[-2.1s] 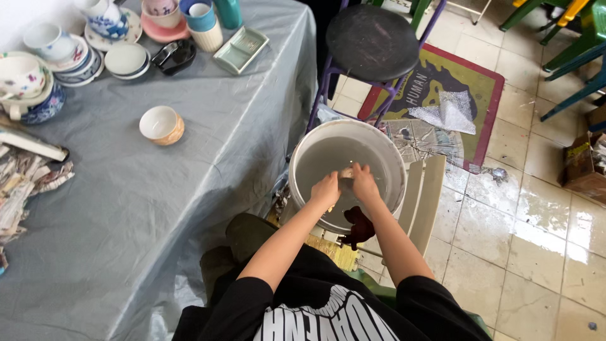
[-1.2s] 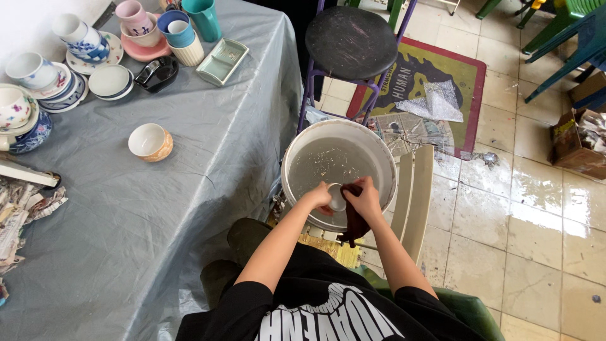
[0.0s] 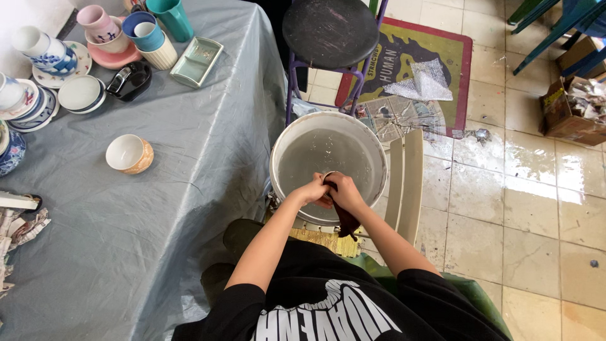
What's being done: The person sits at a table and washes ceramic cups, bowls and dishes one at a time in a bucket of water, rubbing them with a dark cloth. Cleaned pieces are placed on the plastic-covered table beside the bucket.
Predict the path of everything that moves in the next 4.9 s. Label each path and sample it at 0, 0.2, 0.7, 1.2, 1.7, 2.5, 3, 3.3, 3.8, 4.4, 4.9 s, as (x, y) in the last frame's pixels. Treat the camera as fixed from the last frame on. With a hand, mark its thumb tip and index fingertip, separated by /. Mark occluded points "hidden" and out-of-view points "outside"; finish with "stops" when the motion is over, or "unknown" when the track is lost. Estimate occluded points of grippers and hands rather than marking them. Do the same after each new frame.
small orange and white bowl: (329, 179) (330, 180) (340, 165) (344, 163) (348, 166) (339, 156) (85, 321) outside outside outside outside
small orange and white bowl: (129, 154) (129, 154) (129, 154) (129, 154) (129, 154) (129, 154) (129, 154) (129, 154) (129, 154) (129, 154) (246, 162)
left hand: (331, 185)/(327, 176) (326, 186)/(323, 172) (325, 168)/(339, 156) (332, 182)/(329, 148) (331, 163)/(339, 146) (325, 162)/(320, 149) outside/(77, 329) outside outside (168, 161)/(134, 150) (267, 176)/(252, 173)
right hand: (330, 188)/(325, 180) (329, 197)/(325, 192) (338, 179)/(350, 149) (357, 166)/(353, 153) (346, 162)/(354, 153) (344, 162)/(344, 148) (301, 141)/(293, 134) (288, 130)/(284, 129) (300, 140)/(299, 138) (296, 158)/(294, 143) (288, 164)/(282, 146)

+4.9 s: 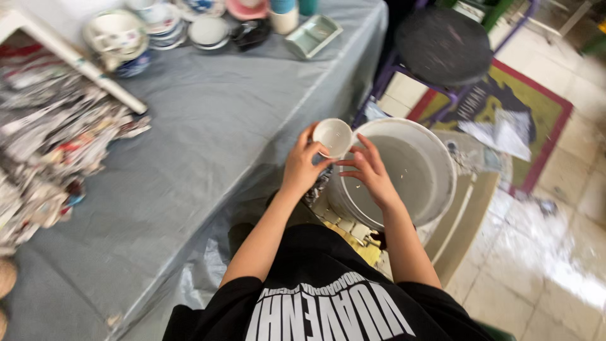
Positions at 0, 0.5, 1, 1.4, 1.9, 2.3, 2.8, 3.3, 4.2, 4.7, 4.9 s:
small orange and white bowl: (332, 138) (399, 175) (375, 186) (384, 179) (388, 193) (389, 191) (389, 187) (398, 175) (408, 171) (423, 166) (422, 171)
dark maroon cloth: (380, 239) (380, 239) (380, 239) (394, 226) (388, 232) (391, 231) (390, 229) (391, 231) (396, 228) stops
left hand: (334, 161)/(323, 153) (381, 178)/(376, 165) (364, 183)/(364, 173) (370, 180)/(377, 165) (380, 200)/(382, 186) (378, 195)/(382, 182) (375, 191)/(382, 175) (377, 175)/(393, 161) (387, 180)/(402, 155) (412, 167)/(408, 155) (421, 174)/(411, 155)
right hand: (359, 157)/(358, 139) (407, 177)/(406, 156) (377, 190)/(376, 173) (389, 206)/(393, 194) (382, 210)/(381, 206) (379, 205)/(374, 200) (377, 202)/(373, 195) (382, 205)/(395, 191) (414, 179)/(415, 163) (424, 171)/(433, 156) (416, 170)/(430, 157)

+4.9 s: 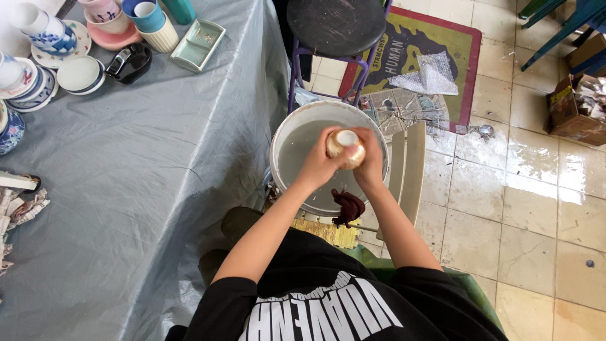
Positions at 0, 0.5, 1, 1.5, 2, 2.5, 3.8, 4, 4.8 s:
small orange and white bowl: (346, 149) (339, 146) (332, 142) (348, 149) (225, 180) outside outside outside hidden
black teardrop-shaped dish: (130, 63) (130, 63) (130, 63) (130, 63) (130, 63) (130, 63) (130, 63) (130, 63) (141, 77)
left hand: (351, 150)/(340, 132) (324, 152)/(330, 128) (316, 143)/(323, 126) (338, 169)/(328, 138) (222, 184)/(216, 178) outside (107, 255)/(93, 248) (150, 185)/(140, 176) (142, 89)/(143, 77)
right hand: (346, 147)/(352, 131) (350, 160)/(347, 134) (343, 163)/(346, 126) (362, 147)/(354, 135) (300, 158)/(302, 125) (145, 277)/(120, 270) (166, 173)/(156, 165) (186, 139)/(180, 130) (234, 142)/(227, 136)

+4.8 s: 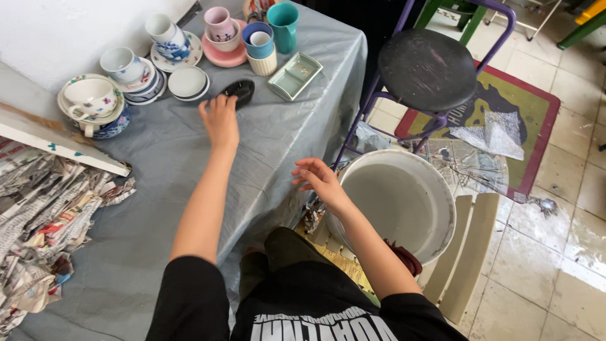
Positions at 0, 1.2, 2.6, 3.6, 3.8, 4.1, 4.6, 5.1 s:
black teardrop-shaped dish: (237, 94) (385, 211) (382, 219) (384, 221) (385, 213) (379, 218) (368, 226) (383, 212)
left hand: (232, 103)/(236, 92) (380, 215)/(374, 192) (379, 220)/(378, 215) (379, 221)/(384, 208) (375, 213)/(379, 198) (369, 215)/(372, 196) (363, 222)/(364, 208) (377, 211)/(379, 201)
right hand: (303, 171)/(297, 163) (389, 206)/(390, 189) (376, 225)/(376, 216) (385, 219)/(386, 211) (377, 223)/(376, 215) (382, 225)/(381, 219) (381, 220)/(382, 214) (377, 221)/(376, 212)

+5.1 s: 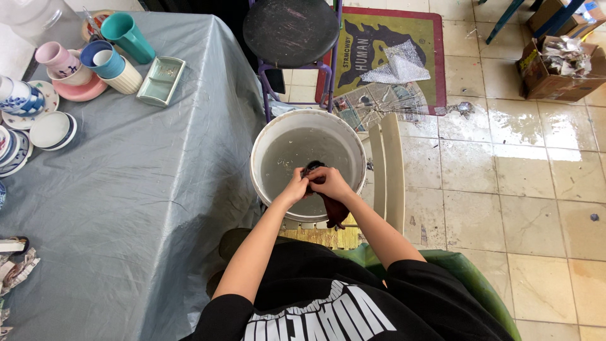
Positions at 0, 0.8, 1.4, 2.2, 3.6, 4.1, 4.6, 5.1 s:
black teardrop-shaped dish: (313, 172) (316, 167) (314, 194) (315, 169) (321, 154) (304, 160) (291, 178) (332, 150)
left hand: (310, 174)/(309, 165) (308, 170)/(308, 152) (304, 199)/(302, 183) (308, 173)/(309, 154) (297, 173)/(296, 157) (290, 162)/(292, 141) (297, 166)/(291, 169) (317, 177)/(309, 165)
right hand: (309, 183)/(305, 175) (317, 178)/(313, 171) (316, 204)/(313, 192) (320, 179)/(315, 171) (338, 164)/(337, 152) (320, 175)/(314, 151) (311, 192)/(317, 156) (333, 164)/(339, 140)

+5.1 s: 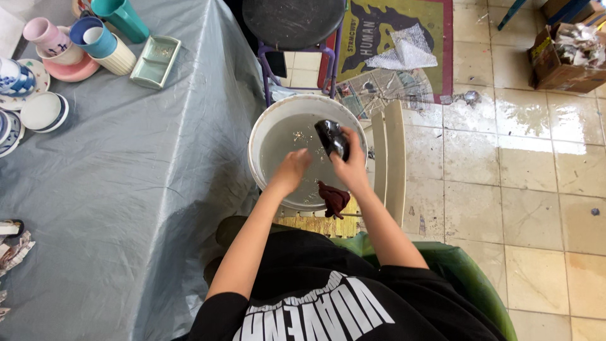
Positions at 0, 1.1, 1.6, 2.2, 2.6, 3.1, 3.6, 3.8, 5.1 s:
black teardrop-shaped dish: (332, 139) (302, 148) (295, 157) (212, 189) outside outside outside outside hidden
pale green divided dish: (155, 62) (155, 62) (155, 62) (155, 62) (155, 62) (155, 62) (155, 62) (155, 62) (250, 152)
left hand: (317, 166)/(309, 153) (290, 155)/(288, 138) (284, 153)/(275, 145) (190, 199)/(200, 191) outside outside outside outside (238, 180)/(231, 168)
right hand: (334, 153)/(340, 129) (317, 174)/(332, 129) (311, 175)/(319, 136) (241, 161)/(226, 160) (132, 259)/(116, 253) (128, 278)/(109, 273) (138, 249)/(117, 239) (154, 183)/(142, 165) (257, 160)/(266, 133)

